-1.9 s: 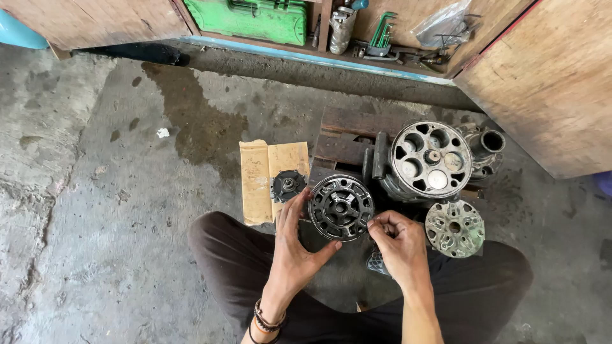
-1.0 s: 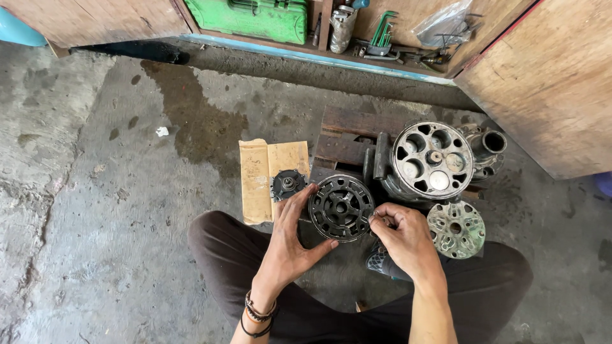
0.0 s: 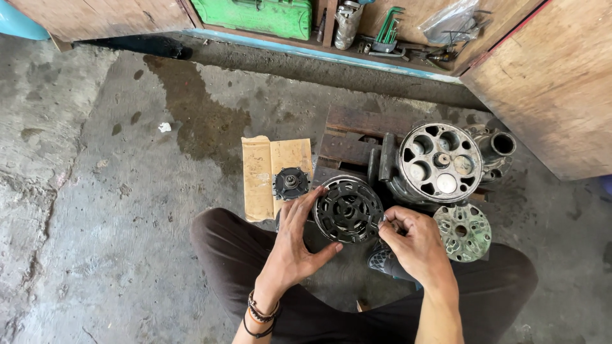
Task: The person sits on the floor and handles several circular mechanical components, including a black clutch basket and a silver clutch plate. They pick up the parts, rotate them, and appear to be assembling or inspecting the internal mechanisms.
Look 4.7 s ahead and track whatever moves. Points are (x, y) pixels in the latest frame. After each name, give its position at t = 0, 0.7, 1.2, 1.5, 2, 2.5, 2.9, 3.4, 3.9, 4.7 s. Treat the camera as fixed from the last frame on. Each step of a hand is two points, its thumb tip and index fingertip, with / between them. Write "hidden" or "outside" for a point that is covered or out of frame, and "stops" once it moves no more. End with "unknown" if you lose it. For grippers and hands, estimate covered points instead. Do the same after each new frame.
left hand: (337, 249)/(322, 190) (337, 247)/(324, 190) (338, 244)/(325, 189) (338, 244)/(325, 187) (344, 239)/(328, 187) (357, 240)/(354, 188) (358, 237)/(362, 195) (360, 243)/(362, 192) (351, 237)/(346, 183) (358, 256)/(338, 180)
right hand: (381, 229)/(380, 233) (379, 225)/(378, 232) (376, 226)/(380, 232) (377, 226)/(379, 230) (372, 228)/(376, 231) (372, 234)/(376, 210) (372, 234)/(376, 214) (370, 225)/(376, 221) (373, 223)/(379, 229) (373, 225)/(379, 232)

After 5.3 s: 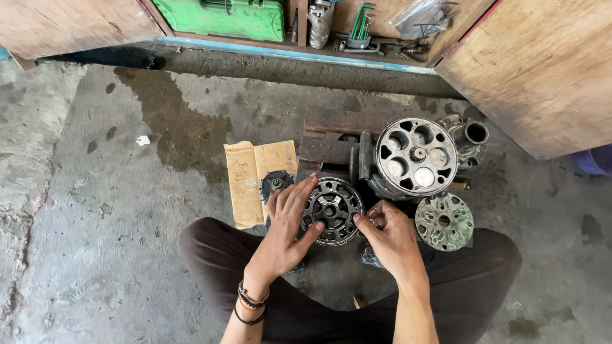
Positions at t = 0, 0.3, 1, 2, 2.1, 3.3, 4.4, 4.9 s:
left hand: (322, 226)/(317, 180) (309, 226)/(300, 184) (311, 225)/(298, 186) (315, 203)/(302, 180) (315, 203)/(303, 179) (317, 206)/(308, 183) (325, 205)/(307, 177) (309, 215)/(304, 183)
right hand: (357, 220)/(366, 227) (355, 220)/(365, 226) (354, 220)/(363, 226) (350, 219)/(361, 221) (343, 221)/(356, 218) stops

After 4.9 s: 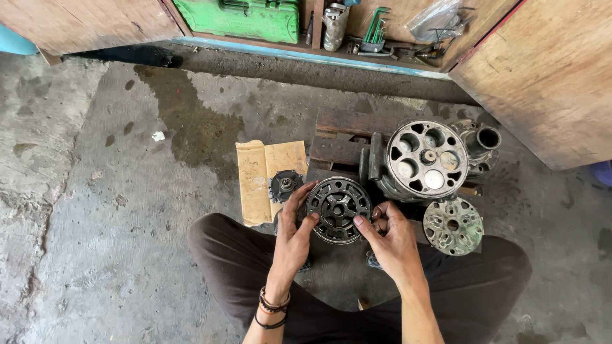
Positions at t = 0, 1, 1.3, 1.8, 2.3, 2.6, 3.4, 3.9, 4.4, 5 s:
black perforated round plate: (338, 210) (341, 210) (341, 209) (341, 210) (341, 209) (343, 210) (360, 225) (353, 217) (345, 210) (343, 210)
small metal socket tool: (377, 226) (370, 220) (360, 214) (360, 208) (358, 205) (362, 207) (381, 226) (375, 219) (364, 211) (361, 210)
left hand: (319, 216)/(315, 184) (316, 219)/(317, 184) (316, 222)/(312, 188) (318, 224)/(313, 190) (318, 224)/(312, 189) (320, 225)/(313, 189) (334, 256)/(310, 189) (335, 251)/(310, 185) stops
right hand: (354, 220)/(367, 222) (352, 222)/(362, 209) (350, 213)/(360, 206) (350, 208)/(363, 207) (350, 206)/(363, 210) (351, 208)/(363, 208) (369, 227)/(380, 226) (364, 218)/(374, 220) (354, 211)/(367, 211) (351, 210)/(365, 212)

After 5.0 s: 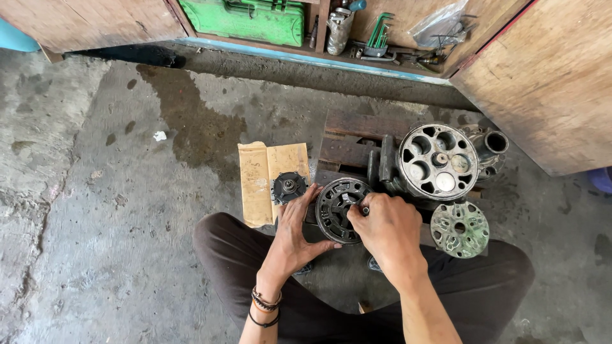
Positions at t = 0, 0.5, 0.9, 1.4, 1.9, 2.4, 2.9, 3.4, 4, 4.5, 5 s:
small metal socket tool: (365, 210) (368, 209) (366, 209) (365, 209) (365, 212) (413, 243) (398, 240) (402, 235) (398, 232) (400, 229) (402, 229)
left hand: (340, 250)/(315, 184) (340, 248)/(316, 185) (341, 248)/(316, 186) (340, 248)/(316, 187) (340, 249)/(316, 187) (344, 257)/(319, 187) (349, 248)/(334, 194) (351, 219)/(341, 212) (354, 219)/(345, 212) (318, 204)/(327, 196) (335, 197)/(343, 203)
right hand: (356, 210)/(369, 212) (359, 208)/(373, 210) (358, 208)/(371, 208) (356, 210)/(367, 209) (357, 209)/(369, 210) (388, 237)/(395, 225) (372, 236)/(380, 221) (380, 232)/(382, 221) (379, 231)/(380, 222) (381, 227)/(381, 219) (378, 221)/(372, 223)

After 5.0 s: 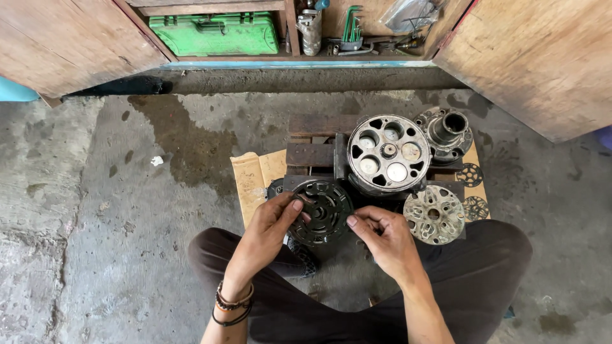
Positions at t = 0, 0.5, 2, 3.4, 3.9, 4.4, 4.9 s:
left hand: (298, 204)/(309, 209) (296, 215)/(298, 193) (320, 249)/(301, 195) (313, 248)/(316, 217) stops
right hand: (349, 223)/(347, 225) (344, 232)/(344, 243) (340, 240)/(335, 248) (334, 248)/(335, 260) (340, 241)/(342, 256) (339, 241)/(348, 261) (338, 242)/(346, 260)

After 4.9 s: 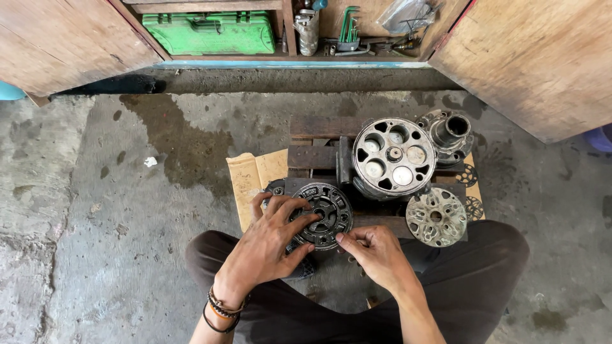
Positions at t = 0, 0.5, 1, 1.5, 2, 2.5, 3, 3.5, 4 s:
left hand: (310, 247)/(315, 218) (312, 247)/(315, 218) (312, 247)/(315, 217) (313, 247)/(317, 217) (319, 248)/(316, 217) (301, 239)/(313, 215) (269, 223)/(298, 198) (277, 204)/(276, 180) (296, 219)/(290, 193)
right hand: (338, 240)/(346, 259) (339, 240)/(352, 260) (339, 238)/(354, 259) (341, 238)/(351, 258) (340, 239)/(352, 261) (364, 238)/(366, 252) (367, 236)/(372, 252) (363, 237)/(363, 249) (363, 239)/(363, 249)

